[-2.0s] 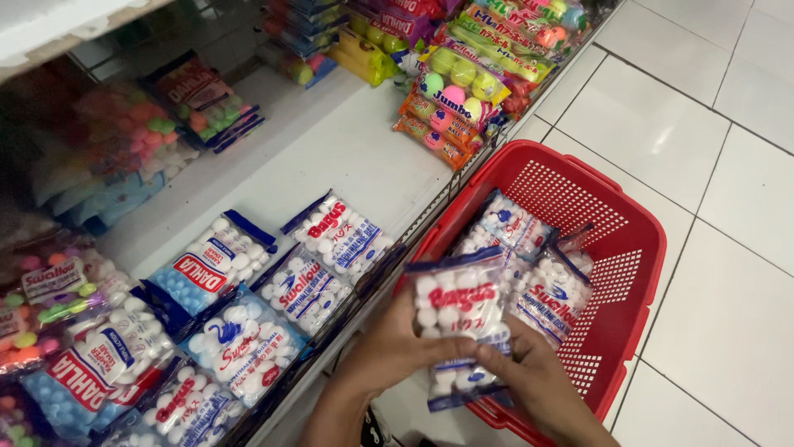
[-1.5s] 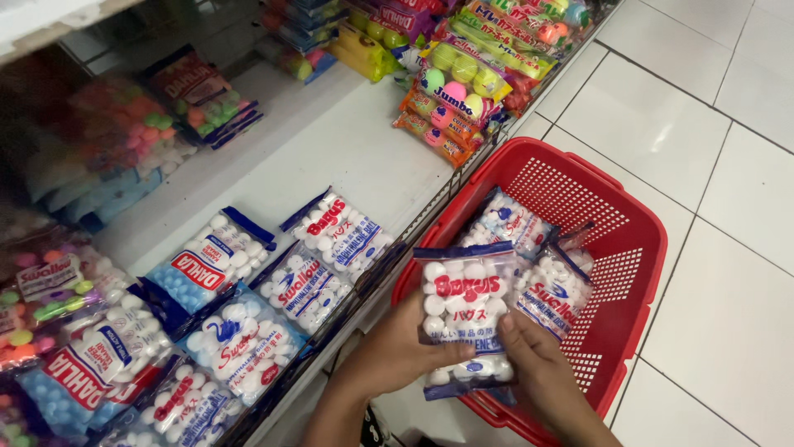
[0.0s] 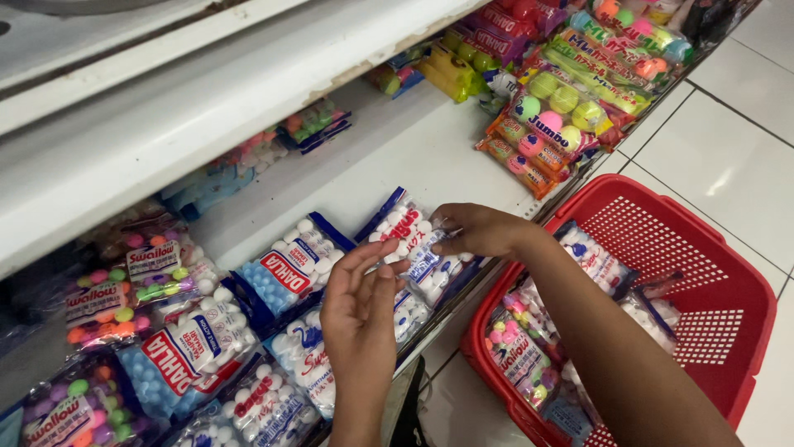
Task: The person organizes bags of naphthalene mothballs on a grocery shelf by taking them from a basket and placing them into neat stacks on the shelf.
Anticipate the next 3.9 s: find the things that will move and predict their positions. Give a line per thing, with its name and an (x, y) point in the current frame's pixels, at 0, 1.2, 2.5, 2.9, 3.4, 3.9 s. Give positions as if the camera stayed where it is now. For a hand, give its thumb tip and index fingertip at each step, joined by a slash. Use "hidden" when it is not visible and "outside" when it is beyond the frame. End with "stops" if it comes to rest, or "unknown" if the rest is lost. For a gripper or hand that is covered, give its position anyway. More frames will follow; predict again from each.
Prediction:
left hand: (385, 268)/(384, 249) (444, 285)/(449, 267) (459, 287)/(465, 272) (462, 289)/(467, 278) (582, 356)/(584, 326) (571, 367)/(561, 334)
right hand: (435, 251)/(430, 229) (460, 239)/(454, 234) (428, 230)/(416, 201) (494, 219)/(488, 195) (613, 279)/(610, 259) (631, 259)/(633, 236)

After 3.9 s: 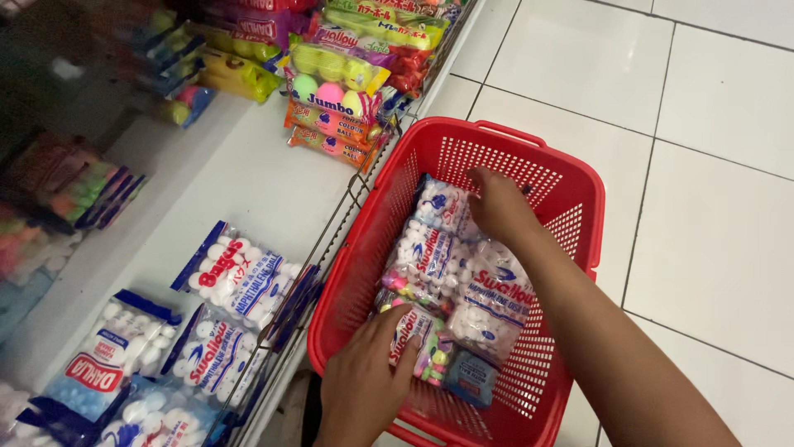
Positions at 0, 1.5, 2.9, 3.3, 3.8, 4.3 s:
blue Swan mothball bag: (447, 209) (437, 216) (363, 355) (347, 340) (338, 349) (333, 344)
left hand: (418, 342)/(409, 308) (420, 345)/(413, 322) (340, 337)/(346, 328) (320, 325)/(324, 318) (303, 320)/(299, 347) (280, 326)/(299, 306)
right hand: (469, 198)/(467, 174) (448, 231)/(461, 229) (407, 345)/(393, 328) (402, 340)/(391, 316) (388, 363)/(385, 317) (381, 348)/(383, 308)

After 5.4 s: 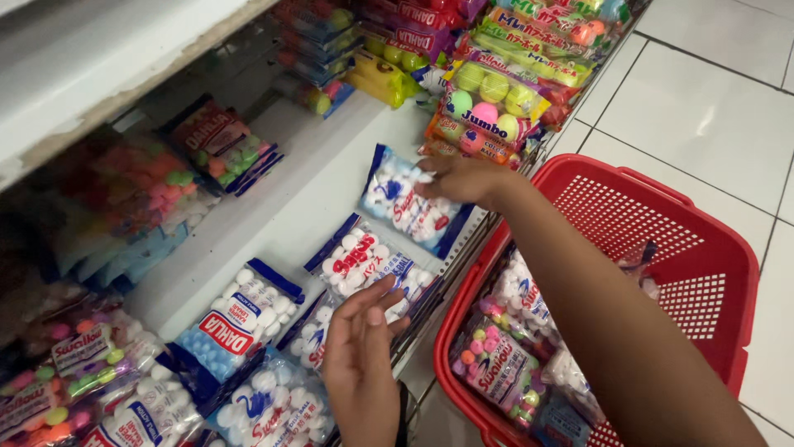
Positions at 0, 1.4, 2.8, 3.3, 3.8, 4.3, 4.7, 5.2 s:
blue Swan mothball bag: (416, 202) (416, 226) stops
blue Swan mothball bag: (558, 258) (558, 258) (557, 247) (551, 247) (552, 244) (564, 235) (604, 252) (518, 369)
left hand: (374, 312)/(383, 291) (421, 318)/(427, 299) (548, 378)/(533, 353) (549, 380)/(535, 356) (550, 381)/(536, 358) (551, 379)/(536, 353) (551, 367)/(533, 325) (507, 339)/(511, 359)
right hand: (414, 188)/(418, 164) (479, 239)/(472, 206) (571, 271)/(570, 231) (554, 271)/(574, 233) (565, 262)/(568, 235) (577, 234)/(581, 232) (632, 266)/(624, 278) (553, 372)/(538, 373)

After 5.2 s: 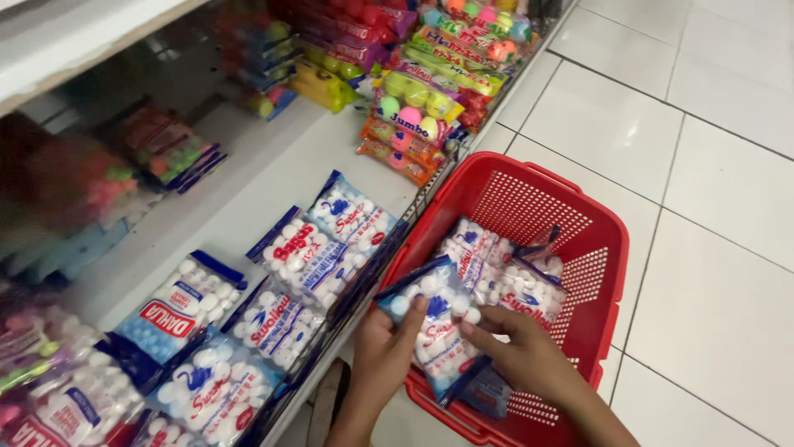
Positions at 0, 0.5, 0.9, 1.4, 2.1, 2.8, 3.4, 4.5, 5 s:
blue Swan mothball bag: (435, 328) (428, 331) (425, 334) (436, 254) (347, 200) stops
left hand: (423, 301)/(430, 320) (408, 297)/(407, 324) (404, 300)/(408, 315) (374, 294)/(409, 268) (398, 292)/(435, 289) (402, 292)/(432, 292) (406, 296)/(430, 296) (425, 331)/(428, 324) (427, 322)/(420, 329)
right hand: (463, 327)/(454, 331) (448, 334)/(436, 323) (434, 355)/(425, 334) (451, 270)/(449, 238) (341, 183)/(359, 166) (356, 206)/(374, 205) (360, 194)/(353, 154) (454, 368)/(458, 363) (455, 377)/(456, 380)

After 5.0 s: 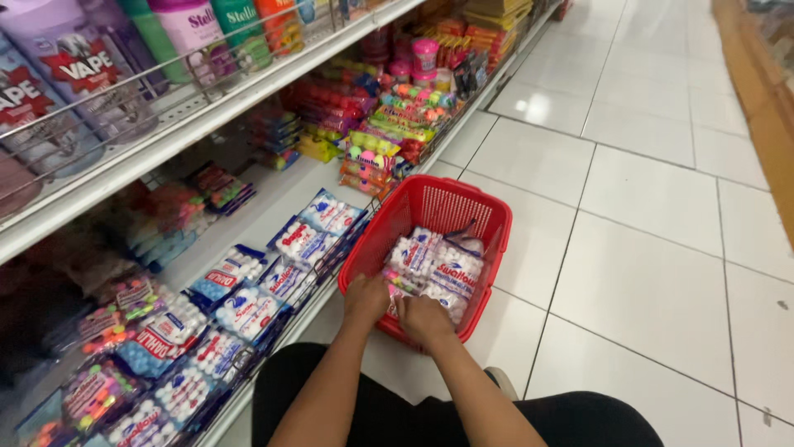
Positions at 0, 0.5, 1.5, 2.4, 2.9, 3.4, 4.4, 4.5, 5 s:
blue Swan mothball bag: hidden hidden (422, 220) (421, 233) (415, 209) (406, 230) (335, 192) (330, 194) (321, 197)
left hand: (387, 283)/(384, 291) (386, 278)/(386, 285) (411, 250)/(407, 243) (409, 266)/(402, 256) (408, 255)/(404, 245) (398, 215)/(400, 226) (304, 194)/(294, 187) (304, 195)/(292, 187) (312, 199)/(301, 191)
right hand: (396, 299)/(404, 312) (400, 295)/(408, 312) (417, 257)/(415, 257) (425, 244)/(432, 230) (423, 216)/(426, 209) (410, 234)/(414, 221) (342, 183)/(345, 170) (335, 186)/(338, 173) (329, 192)/(330, 186)

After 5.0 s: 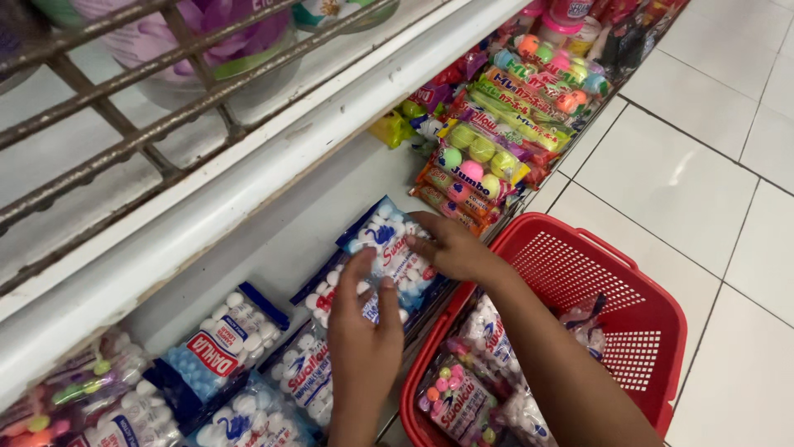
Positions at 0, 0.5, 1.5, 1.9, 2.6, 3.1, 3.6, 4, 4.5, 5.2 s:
blue Swan mothball bag: (396, 252) (390, 255) (387, 254) (378, 250) (401, 255) stops
blue Swan mothball bag: hidden hidden hidden hidden hidden (508, 289) (505, 290) (503, 290) (504, 292) (530, 291)
left hand: (390, 283)/(369, 250) (392, 283)/(369, 248) (384, 289)/(388, 266) (392, 286)/(395, 264) (447, 300)/(449, 282) (469, 309)/(467, 288) (473, 314)/(473, 295) (499, 332)/(498, 313) (499, 331)/(498, 315) (498, 335)/(492, 309)
right hand: (407, 239)/(406, 215) (407, 245)/(407, 217) (391, 249)/(392, 205) (374, 285)/(372, 226) (542, 263)/(541, 254) (521, 297)/(523, 296) (514, 307)/(521, 295) (508, 308)/(525, 286) (514, 313)/(521, 300) (539, 293)/(543, 278)

